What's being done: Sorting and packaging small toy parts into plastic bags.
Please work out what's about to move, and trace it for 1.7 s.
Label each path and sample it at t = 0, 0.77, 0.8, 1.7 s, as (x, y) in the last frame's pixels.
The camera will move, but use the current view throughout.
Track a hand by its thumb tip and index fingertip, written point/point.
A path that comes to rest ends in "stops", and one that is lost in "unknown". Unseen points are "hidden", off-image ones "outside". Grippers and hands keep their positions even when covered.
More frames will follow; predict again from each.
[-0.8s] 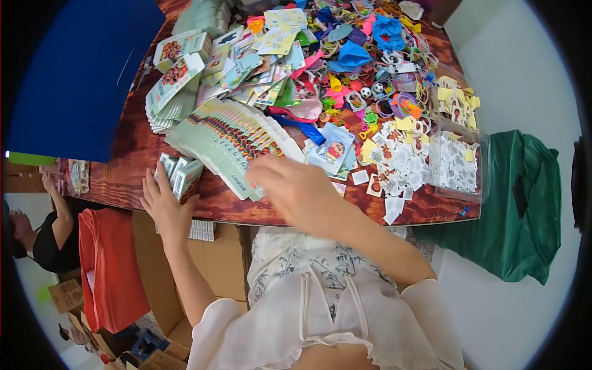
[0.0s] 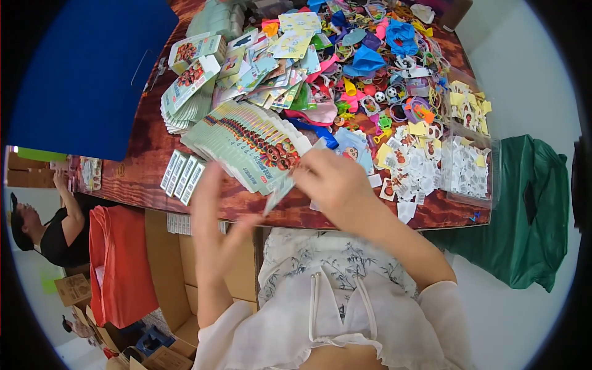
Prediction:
light green printed toy carton: (292, 179) (329, 216) (330, 217) (361, 224)
left hand: (256, 215)/(212, 163) (336, 241)/(337, 215) (336, 241)/(338, 216) (340, 242)/(333, 207)
right hand: (307, 185)/(300, 176) (352, 211)/(350, 196) (355, 210)/(352, 195) (370, 219)/(367, 210)

